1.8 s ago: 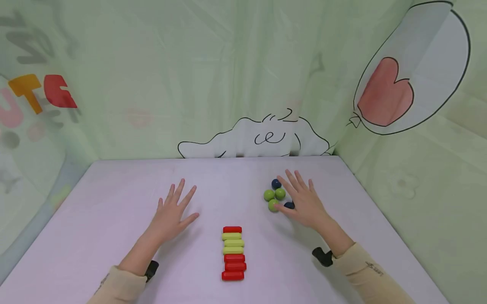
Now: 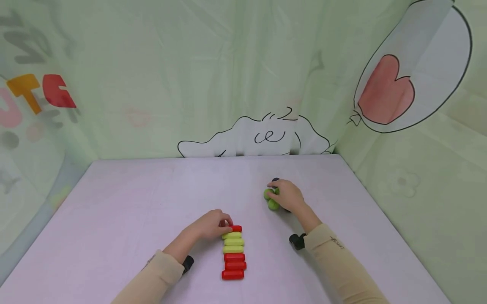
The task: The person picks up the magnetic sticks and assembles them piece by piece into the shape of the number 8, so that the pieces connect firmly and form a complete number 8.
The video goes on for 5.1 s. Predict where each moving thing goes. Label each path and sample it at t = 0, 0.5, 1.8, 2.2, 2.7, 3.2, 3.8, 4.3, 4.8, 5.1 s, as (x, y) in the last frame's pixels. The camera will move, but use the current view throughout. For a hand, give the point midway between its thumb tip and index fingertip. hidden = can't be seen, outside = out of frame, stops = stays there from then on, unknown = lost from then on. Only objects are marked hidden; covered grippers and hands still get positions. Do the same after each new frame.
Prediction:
red magnetic stick: (233, 229) (234, 229) (221, 211) (217, 209) (218, 209) (219, 209) stops
green magnetic ball: (269, 194) (269, 194) (252, 196) (242, 197) (230, 198) (225, 197) (222, 197) stops
left hand: (242, 228) (243, 227) (232, 213) stops
right hand: (278, 190) (278, 191) (260, 195) (251, 195) (241, 195) (238, 193) (235, 194) (234, 194) (238, 197) (240, 201)

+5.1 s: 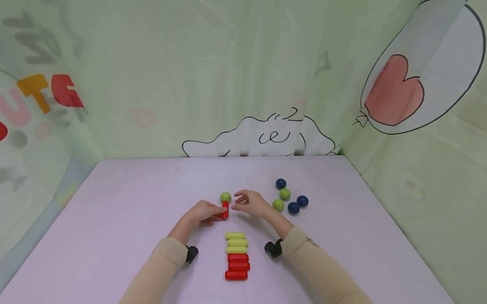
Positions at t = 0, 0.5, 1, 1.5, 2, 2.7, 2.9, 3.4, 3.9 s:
yellow magnetic stick: (235, 236) (235, 236) (235, 236) (235, 235) (236, 235) (240, 225) (241, 220) (242, 212) (242, 202)
right hand: (244, 201) (247, 213) (247, 227) (248, 234) (248, 235) (252, 224) (253, 220) (253, 211) (254, 201)

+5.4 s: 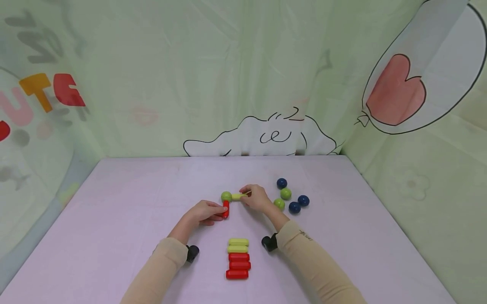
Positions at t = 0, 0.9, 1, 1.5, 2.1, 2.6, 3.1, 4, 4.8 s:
green magnetic ball: (279, 204) (279, 204) (279, 204) (279, 204) (279, 204) (279, 204) (278, 206) (264, 204) (252, 200)
left hand: (236, 210) (237, 210) (237, 210) (237, 211) (236, 207) (241, 194) stops
right hand: (252, 195) (256, 194) (257, 194) (266, 190) (286, 192) (289, 198) (287, 202) (274, 202) (265, 197)

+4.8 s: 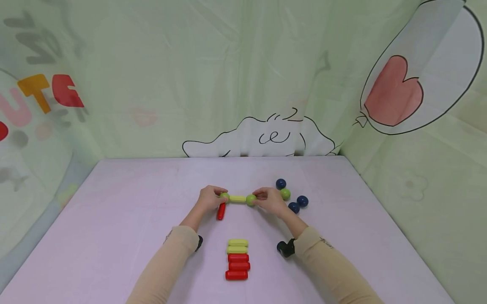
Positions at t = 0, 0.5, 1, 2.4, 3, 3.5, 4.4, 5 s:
yellow magnetic stick: (237, 243) (237, 243) (237, 243) (237, 243) (237, 243) (237, 243) (238, 242) (243, 234)
right hand: (264, 198) (264, 195) (264, 195) (267, 199) (262, 220) (252, 236) (250, 242) (255, 234)

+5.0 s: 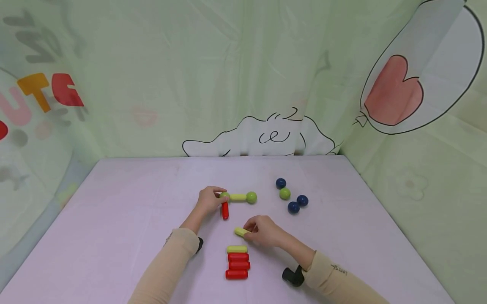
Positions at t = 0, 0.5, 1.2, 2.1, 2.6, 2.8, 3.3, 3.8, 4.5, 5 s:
yellow magnetic stick: (243, 233) (250, 222) (255, 212) (253, 210) stops
left hand: (239, 195) (239, 195) (239, 195) (239, 195) (239, 195) (237, 193) (234, 206) (235, 210) stops
right hand: (255, 234) (263, 223) (267, 213) (267, 210) (266, 210) (266, 210) (266, 211) (267, 210) (281, 193) (293, 189)

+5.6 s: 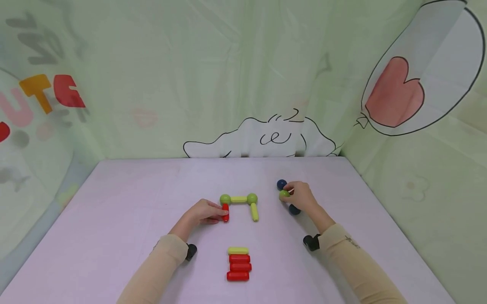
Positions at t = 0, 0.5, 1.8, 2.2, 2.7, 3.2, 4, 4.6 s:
green magnetic ball: (285, 195) (279, 196) (236, 228) (230, 229) (228, 226) stops
right hand: (294, 193) (289, 194) (247, 225) (241, 227) (239, 225) (237, 225) (252, 216) (277, 207)

